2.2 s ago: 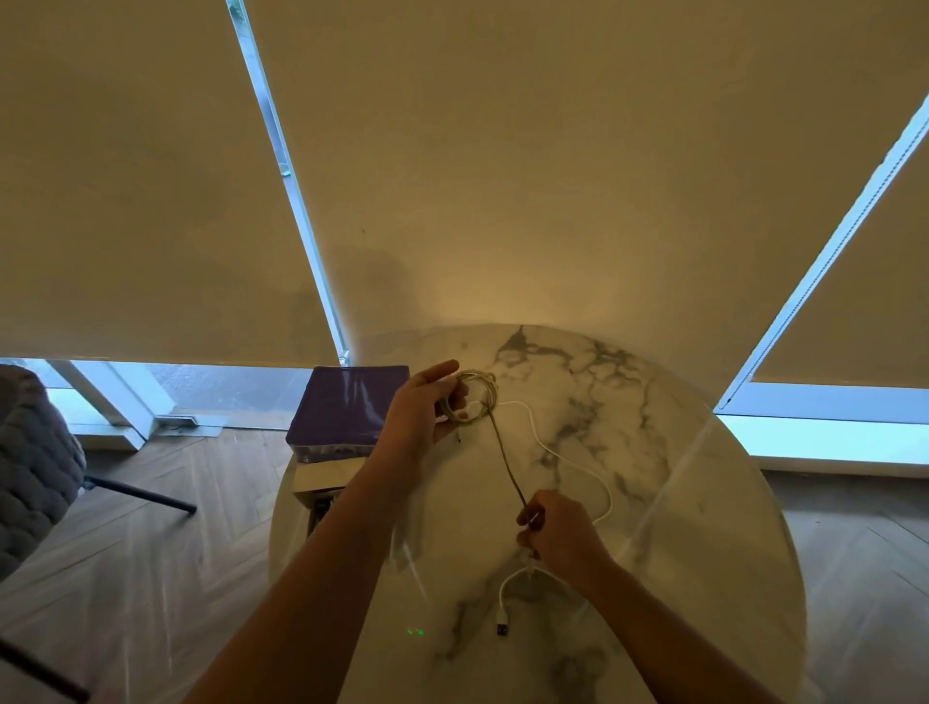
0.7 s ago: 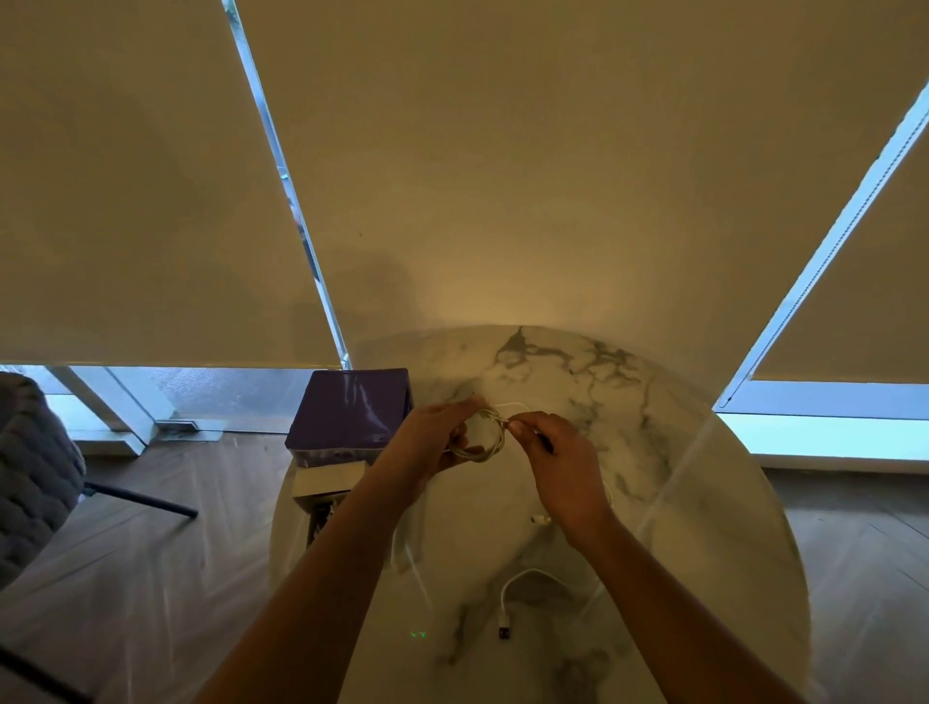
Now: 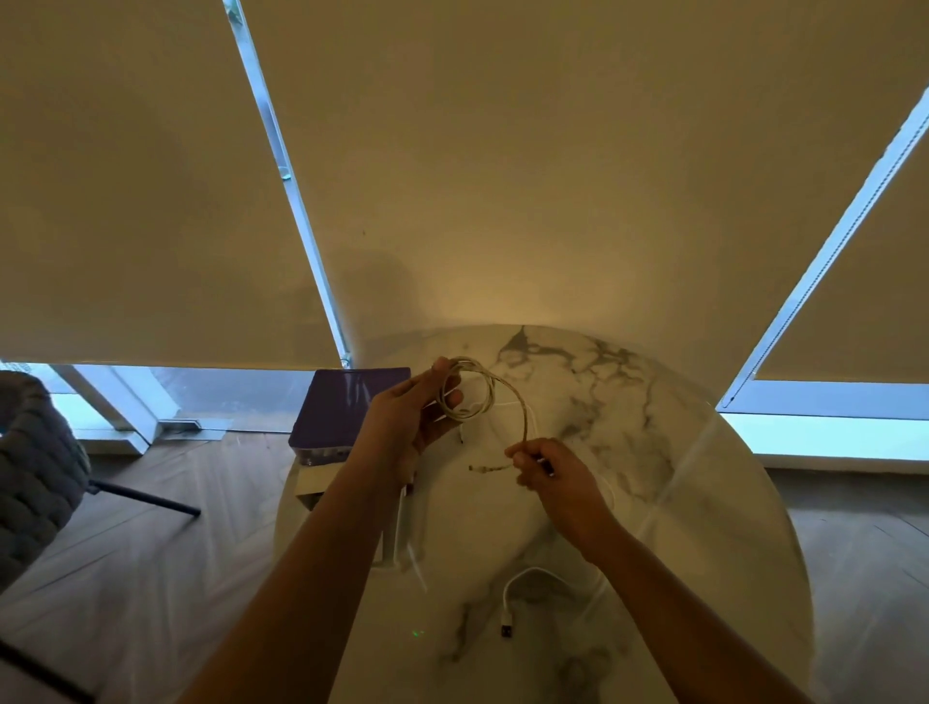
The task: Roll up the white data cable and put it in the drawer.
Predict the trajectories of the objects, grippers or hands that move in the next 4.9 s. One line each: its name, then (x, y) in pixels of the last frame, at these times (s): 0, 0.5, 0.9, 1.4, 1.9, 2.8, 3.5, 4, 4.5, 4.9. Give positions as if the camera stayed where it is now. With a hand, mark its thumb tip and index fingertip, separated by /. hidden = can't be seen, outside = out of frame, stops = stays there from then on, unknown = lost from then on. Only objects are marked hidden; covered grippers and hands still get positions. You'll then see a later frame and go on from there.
off-white data cable: (470, 390) (479, 400) (487, 403) (484, 402) (452, 390) (480, 414) (460, 394) (472, 384) (493, 387) (501, 402)
left hand: (446, 365)/(459, 375) (453, 379)/(466, 390) (461, 381)/(473, 391) (454, 377)/(471, 384) (427, 362)/(445, 370) (481, 375)/(489, 394) (441, 369)/(459, 373) (447, 372)/(465, 370) (467, 386)/(485, 380) (486, 391)/(495, 397)
right hand: (519, 454)/(507, 452) (546, 398)/(533, 392) (518, 395)/(493, 391) (477, 432)/(487, 410) (469, 518)/(465, 506) (494, 410)/(498, 435) (489, 454)/(477, 445) (523, 391)/(514, 377) (515, 391)/(493, 390) (488, 425)/(492, 392)

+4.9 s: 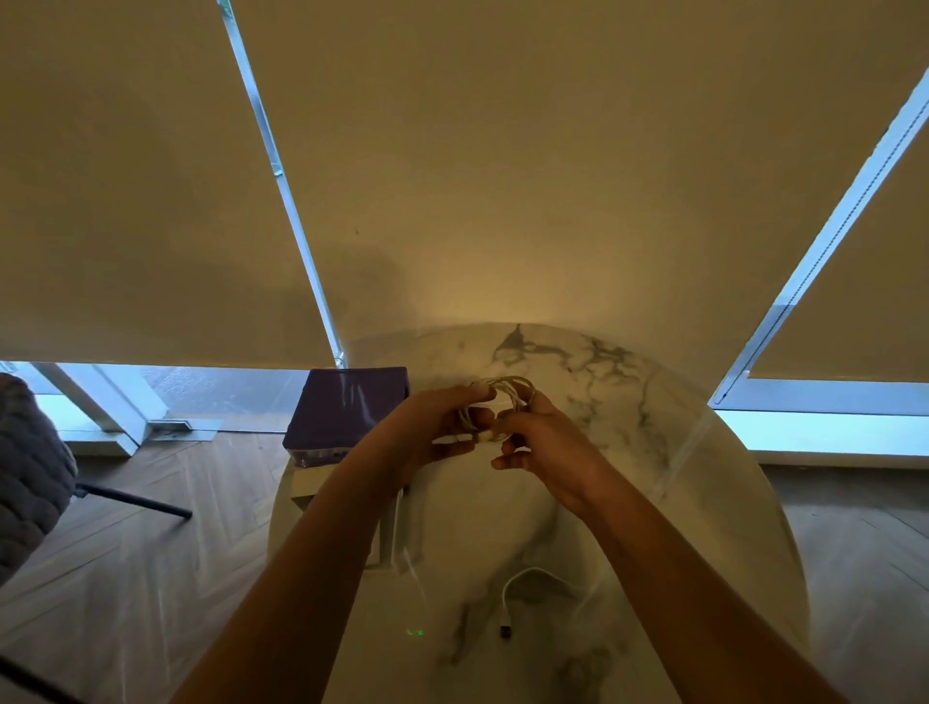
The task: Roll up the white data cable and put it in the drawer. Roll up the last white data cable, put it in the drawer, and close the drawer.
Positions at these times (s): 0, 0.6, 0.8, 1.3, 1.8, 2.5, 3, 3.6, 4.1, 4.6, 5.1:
off-white data cable: (501, 402) (483, 400) (476, 395) (471, 422) (470, 417) (471, 436) (411, 506) (341, 520) (329, 514) (325, 517) (337, 513)
left hand: (485, 391)/(495, 397) (463, 378)/(481, 395) (454, 372)/(472, 388) (470, 381)/(481, 412) (451, 387)/(475, 405) (451, 412)/(472, 429) (384, 490)/(396, 503) (324, 557)/(295, 545) (323, 557)/(296, 545) (320, 559)/(295, 546) (403, 530)/(397, 517)
right hand: (488, 426)/(491, 392) (481, 417)/(506, 374) (481, 427)/(505, 389) (484, 445)/(492, 425) (486, 436)/(494, 416) (490, 442)/(491, 427) (429, 508)/(435, 496) (348, 528)/(357, 527) (334, 518)/(346, 516) (343, 508)/(348, 512) (469, 522)/(464, 535)

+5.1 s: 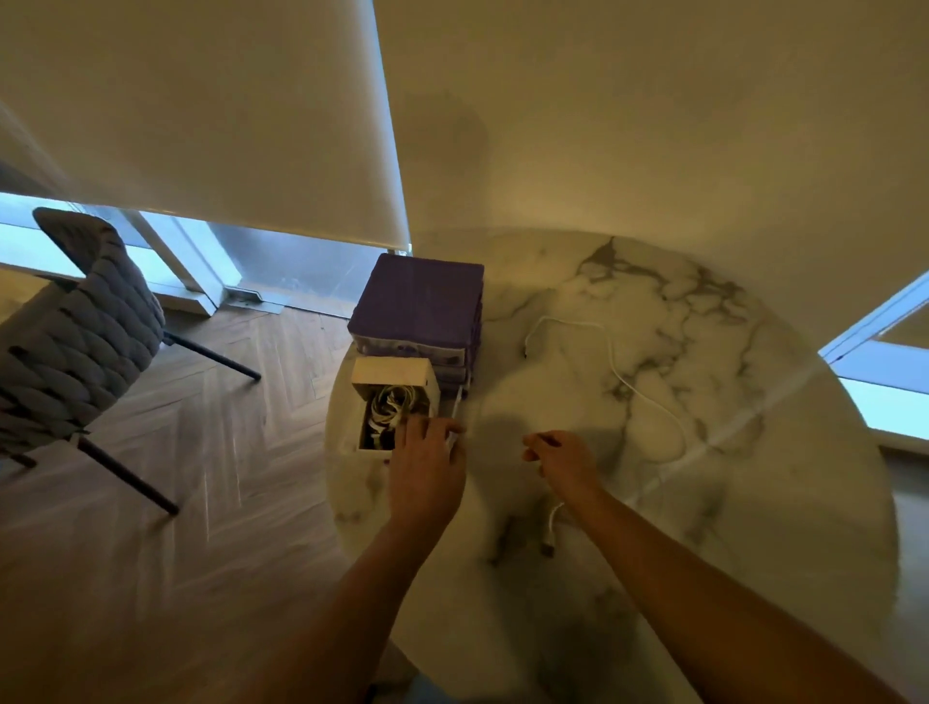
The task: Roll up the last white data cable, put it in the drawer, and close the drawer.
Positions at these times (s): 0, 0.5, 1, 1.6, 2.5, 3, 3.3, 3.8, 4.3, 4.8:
white USB data cable: (639, 392) (643, 400) (642, 410) (613, 389) (604, 324) (592, 343) (566, 325) (531, 369) (585, 353) (575, 310)
left hand: (462, 435)/(456, 421) (552, 519)/(539, 502) (517, 447)/(512, 447) (577, 314)/(616, 334) (595, 358)/(632, 372) (610, 295)/(639, 340) (558, 272)/(603, 281) (529, 299)/(549, 298) (584, 348)/(623, 368) (548, 273)/(566, 305)
right hand: (529, 439)/(522, 451) (594, 513)/(593, 501) (586, 503)/(588, 507) (624, 416)/(605, 427) (690, 304)/(668, 311) (665, 324)/(641, 319) (624, 367)/(602, 359) (576, 406)/(569, 412) (666, 318)/(636, 342) (630, 363)/(598, 360)

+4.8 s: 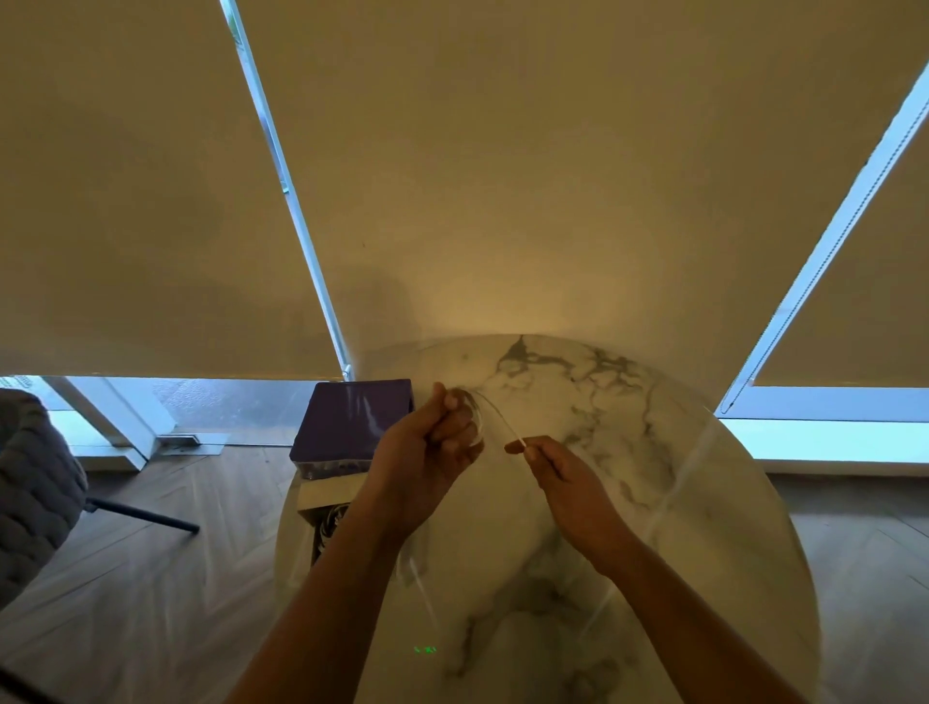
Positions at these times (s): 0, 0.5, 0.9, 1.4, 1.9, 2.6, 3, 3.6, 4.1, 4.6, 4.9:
white USB data cable: (486, 406) (461, 441) (504, 448) (501, 443) (493, 445) (502, 430) (510, 433) (501, 418) (505, 426) (504, 417) (490, 403)
left hand: (444, 386)/(458, 410) (452, 400)/(476, 405) (473, 437)/(492, 456) (487, 415)/(499, 443) (472, 412)/(485, 441) (482, 406)/(497, 431) (488, 414)/(504, 411) (490, 405)/(502, 391) (496, 425)/(492, 432) (485, 402)/(490, 408) (467, 391)/(471, 392)
right hand: (526, 445)/(502, 447) (497, 468)/(505, 497) (549, 433)/(537, 460) (547, 434)/(525, 434) (516, 433)/(502, 402) (519, 429)/(504, 433) (524, 427)/(516, 431) (514, 414)/(503, 418) (522, 415)/(509, 421) (518, 408)/(507, 413) (514, 437)/(497, 431)

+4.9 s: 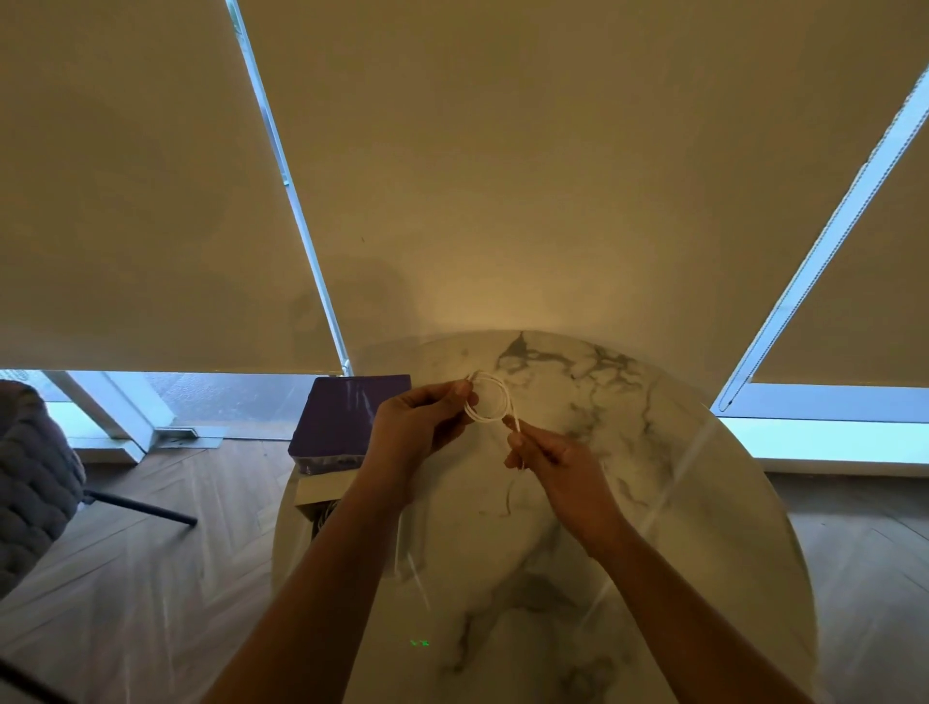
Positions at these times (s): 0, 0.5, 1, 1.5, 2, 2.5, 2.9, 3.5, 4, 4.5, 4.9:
white USB data cable: (491, 399) (478, 394) (498, 410) (503, 414) (477, 385) (475, 385) (492, 394) (498, 399) (485, 414) (469, 399) (485, 410)
left hand: (467, 388)/(471, 388) (450, 385)/(458, 383) (473, 405)/(477, 409) (474, 403)/(480, 405) (451, 379)/(457, 375) (449, 375)/(457, 371) (469, 381)/(476, 378) (486, 397)/(496, 408) (469, 394)/(477, 391) (447, 383)/(454, 379) (461, 395)/(468, 386)
right hand: (514, 434)/(497, 428) (493, 534)/(498, 550) (534, 410)/(519, 406) (510, 403)/(487, 411) (505, 518)/(504, 503) (548, 528)/(529, 512) (497, 401)/(492, 409) (532, 392)/(518, 389) (520, 409)/(501, 398) (522, 501)/(513, 503) (541, 420)/(519, 416)

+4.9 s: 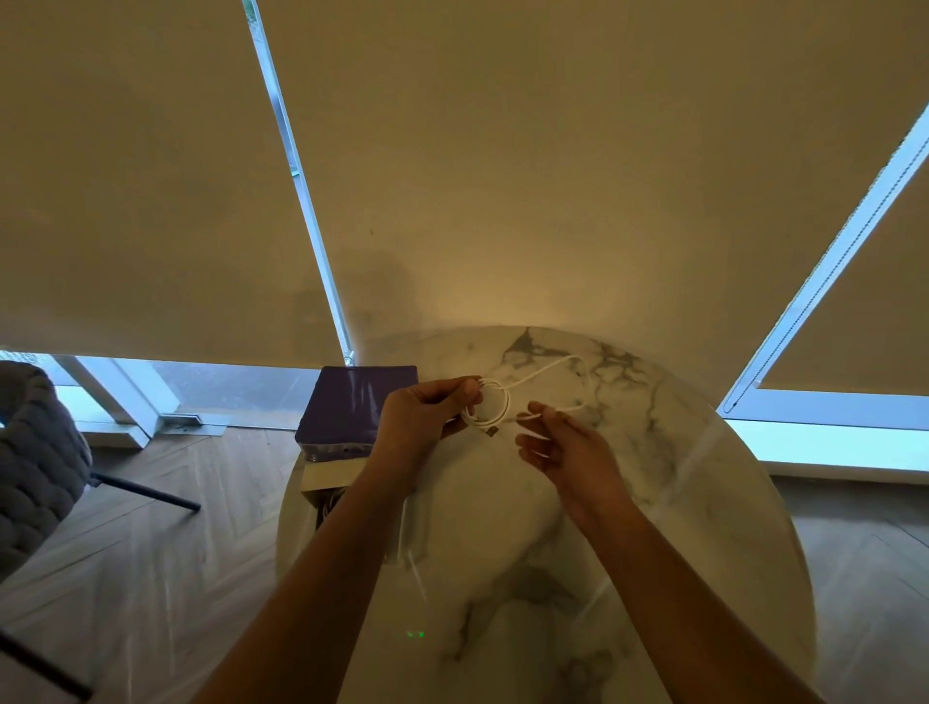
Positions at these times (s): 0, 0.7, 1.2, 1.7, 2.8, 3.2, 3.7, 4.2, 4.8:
white USB data cable: (492, 402) (495, 401) (474, 384) (476, 393) (494, 406) (496, 411) (488, 406) (492, 411) (504, 411)
left hand: (470, 385)/(476, 377) (471, 383)/(479, 378) (455, 363)/(460, 351) (460, 376)/(464, 362) (489, 373)/(496, 386) (497, 381)/(498, 389) (471, 385)/(480, 388) (472, 392)/(483, 395) (479, 391)/(483, 388)
right hand: (547, 413)/(526, 409) (493, 440)/(496, 409) (517, 522)/(523, 511) (529, 538)/(526, 517) (527, 403)/(514, 394) (524, 397)/(523, 389) (532, 444)/(526, 438) (541, 444)/(528, 446) (516, 412)/(501, 397)

